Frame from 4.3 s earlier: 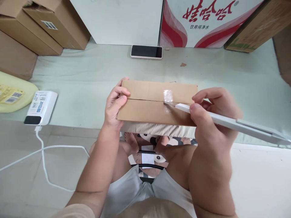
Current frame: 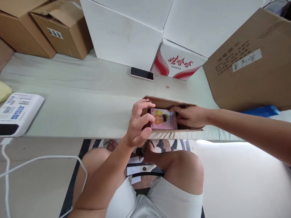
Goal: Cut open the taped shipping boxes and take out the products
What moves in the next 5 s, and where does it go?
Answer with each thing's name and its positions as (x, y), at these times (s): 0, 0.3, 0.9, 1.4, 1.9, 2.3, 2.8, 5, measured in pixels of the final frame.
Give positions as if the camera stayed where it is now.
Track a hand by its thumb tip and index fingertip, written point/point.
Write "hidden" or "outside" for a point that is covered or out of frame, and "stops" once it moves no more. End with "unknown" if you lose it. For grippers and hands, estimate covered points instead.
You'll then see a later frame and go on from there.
brown cardboard shipping box with short tape strip: (173, 115) (172, 114) (172, 119) (171, 117) (171, 118) (193, 108) (166, 93) (197, 88)
pink product box: hidden (159, 117) (161, 118) (163, 117) (162, 117) (174, 107) hidden (161, 100)
left hand: (151, 127)/(151, 127) (152, 126)/(153, 126) (154, 131)/(156, 127) (155, 129)/(156, 127) (155, 130)/(156, 127) (164, 128)/(157, 122) (145, 111)/(143, 107) (158, 102)/(153, 93)

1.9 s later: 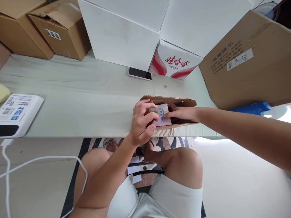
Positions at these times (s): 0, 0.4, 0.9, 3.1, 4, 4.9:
brown cardboard shipping box with short tape strip: (170, 113) (189, 103) (164, 90) (193, 84) stops
pink product box: (161, 115) (172, 104) hidden (160, 98) (185, 104) (202, 109)
left hand: (155, 125)/(156, 124) (163, 124)/(156, 119) (144, 108)/(143, 105) (157, 100)/(152, 92) (177, 113)/(168, 88) (166, 113)/(164, 111)
right hand: (161, 116)/(162, 109) (177, 101)/(175, 94) unknown

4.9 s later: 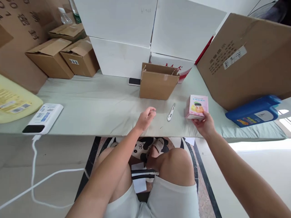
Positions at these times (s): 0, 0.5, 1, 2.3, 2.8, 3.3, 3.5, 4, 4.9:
brown cardboard shipping box with short tape strip: (158, 82) (158, 82) (158, 82) (198, 78) (194, 72) stops
pink product box: (197, 107) (193, 85) (191, 70) hidden hidden hidden hidden hidden hidden
brown cardboard shipping box with barcode label: (82, 58) (82, 58) (82, 58) (82, 58) (82, 58) (82, 58) (82, 58) (80, 57) (141, 105)
left hand: (156, 112)/(157, 111) (157, 112)/(152, 116) (156, 113)/(151, 116) (157, 104)/(149, 109) (156, 107)/(148, 110) (147, 102)/(140, 109) (131, 100)/(125, 109) (106, 95)/(103, 107) (118, 95)/(121, 92)
right hand: (202, 112)/(199, 111) (199, 86)/(197, 86) (186, 72)/(183, 74) (212, 86)/(212, 84) (196, 74)/(190, 78) (166, 80)/(163, 82) (135, 79)/(133, 80) (77, 66)/(78, 62) (163, 106)/(162, 102)

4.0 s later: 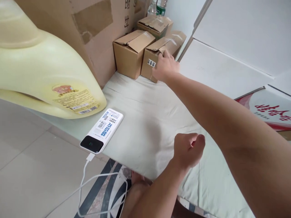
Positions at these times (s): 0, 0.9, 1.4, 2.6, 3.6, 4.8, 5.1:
white utility knife: (257, 180) (257, 180) (257, 180) hidden hidden outside (288, 189)
brown cardboard shipping box with barcode label: (161, 56) (254, 175) (260, 181) outside outside outside outside
white Super Meal box: hidden hidden hidden hidden hidden (287, 196) outside
left hand: (206, 136)/(189, 149) (249, 161)/(236, 145) (244, 178)/(241, 158) outside/(262, 190) outside/(263, 188) outside/(274, 203) outside/(266, 206)
right hand: (153, 65)/(154, 60) outside/(284, 180) outside/(274, 180) unknown

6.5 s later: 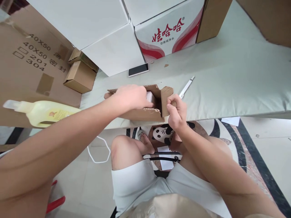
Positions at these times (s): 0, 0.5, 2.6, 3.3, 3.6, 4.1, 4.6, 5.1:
brown cardboard shipping box with barcode label: (143, 106) (139, 102) (154, 78) (132, 74) stops
white Super Meal box: (149, 97) hidden hidden (129, 96) (144, 107) (149, 71) (151, 67) (145, 94)
right hand: (168, 105)/(168, 109) (170, 100)/(169, 103) (186, 80)/(182, 81) (155, 93)/(154, 89) (143, 127)/(150, 106) (146, 84)/(148, 91) (149, 82)/(154, 84) (145, 127)/(148, 113)

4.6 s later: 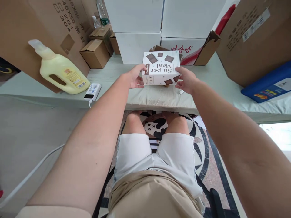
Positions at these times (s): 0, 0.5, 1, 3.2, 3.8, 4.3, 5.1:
brown cardboard shipping box with barcode label: (160, 48) (160, 48) (160, 48) (160, 48) (176, 56) (214, 57) (195, 48)
white Super Meal box: (161, 68) (151, 86) (148, 98) (203, 53) (203, 53) (203, 53) hidden
left hand: (147, 67)/(146, 69) (142, 80)/(147, 81) (144, 84)/(148, 88) (162, 99)/(162, 95) stops
right hand: (174, 66)/(174, 70) (163, 95)/(162, 91) (179, 91)/(180, 91) (198, 62)/(200, 60) (192, 71)/(190, 70) (228, 68)/(228, 65) (164, 96)/(163, 93)

